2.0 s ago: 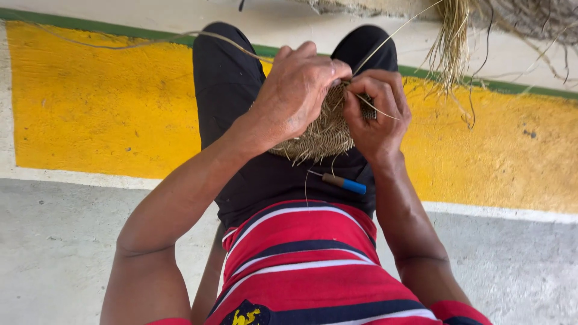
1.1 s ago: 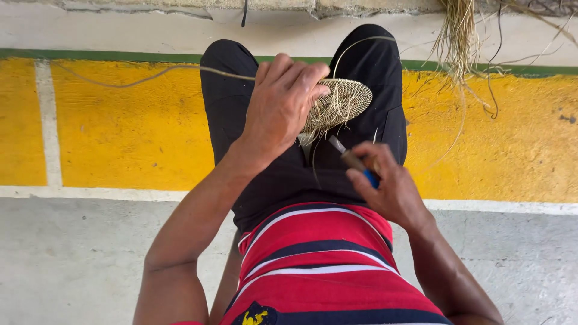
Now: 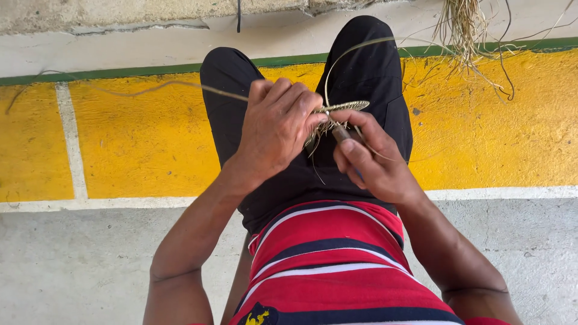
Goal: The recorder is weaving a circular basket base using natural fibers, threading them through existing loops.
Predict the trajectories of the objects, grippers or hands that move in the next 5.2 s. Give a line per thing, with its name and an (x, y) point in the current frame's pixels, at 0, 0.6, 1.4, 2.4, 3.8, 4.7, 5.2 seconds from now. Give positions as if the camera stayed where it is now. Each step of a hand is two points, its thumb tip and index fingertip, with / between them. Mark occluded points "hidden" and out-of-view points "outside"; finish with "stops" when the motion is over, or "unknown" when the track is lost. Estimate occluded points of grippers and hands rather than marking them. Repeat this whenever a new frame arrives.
round woven basket base: (323, 116) (324, 112) (325, 113) (323, 109) (316, 109) stops
awl with blue and brown handle: (344, 139) (347, 138) (350, 142) (340, 140) (321, 139) (313, 137) (314, 136)
thin weaving fiber strand: (370, 42) (346, 44) (353, 38) (350, 45) (340, 51) (335, 48) (337, 48)
left hand: (327, 119)/(319, 102) (326, 115)/(311, 102) (326, 119)/(311, 110) (319, 115)/(313, 106) (309, 118)/(302, 108) stops
right hand: (344, 145)/(334, 117) (348, 142)/(337, 115) (343, 151)/(341, 122) (338, 151)/(332, 117) (325, 146)/(318, 113) stops

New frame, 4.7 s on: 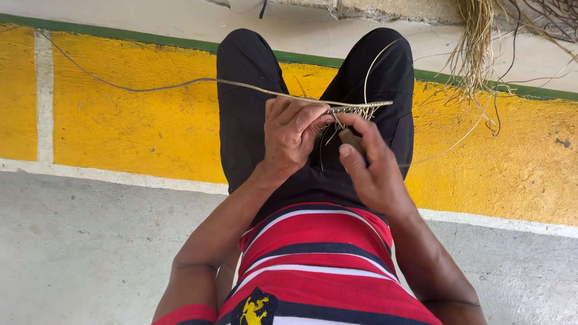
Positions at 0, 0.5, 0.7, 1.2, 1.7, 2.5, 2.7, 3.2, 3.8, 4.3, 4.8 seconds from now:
awl with blue and brown handle: (350, 140) (349, 139) (349, 136) (347, 138) (347, 140) (353, 137) (352, 135) (349, 135) (345, 137) (343, 135) (340, 135)
thin weaving fiber strand: (377, 56) (378, 56) (381, 59) (381, 62) (384, 60) (389, 60) (389, 59) (390, 61) (389, 62) (388, 59) (388, 55)
left hand: (333, 118)/(327, 106) (331, 118)/(327, 105) (330, 115)/(321, 102) (329, 117)/(323, 104) (331, 118)/(325, 104) (334, 116)/(331, 102) (334, 114)/(328, 100) (333, 124)/(330, 105) (323, 121)/(325, 106) stops

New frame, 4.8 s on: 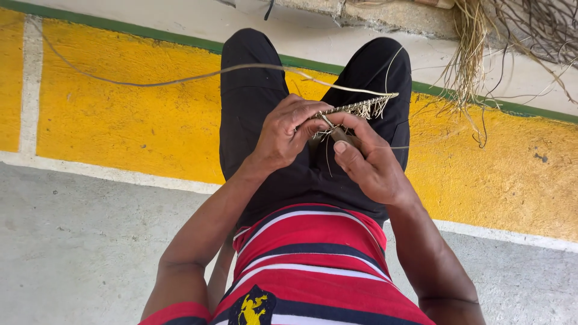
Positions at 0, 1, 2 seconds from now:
round woven basket base: (346, 108) (326, 98) (350, 171)
awl with blue and brown handle: (340, 136) (348, 194) (364, 200)
thin weaving fiber strand: (392, 61) (396, 151) (405, 135)
left hand: (326, 127)/(328, 105) (298, 80)/(300, 72) (343, 186)/(342, 161)
right hand: (337, 146)/(334, 118) (339, 194)/(335, 177) (354, 190)/(370, 179)

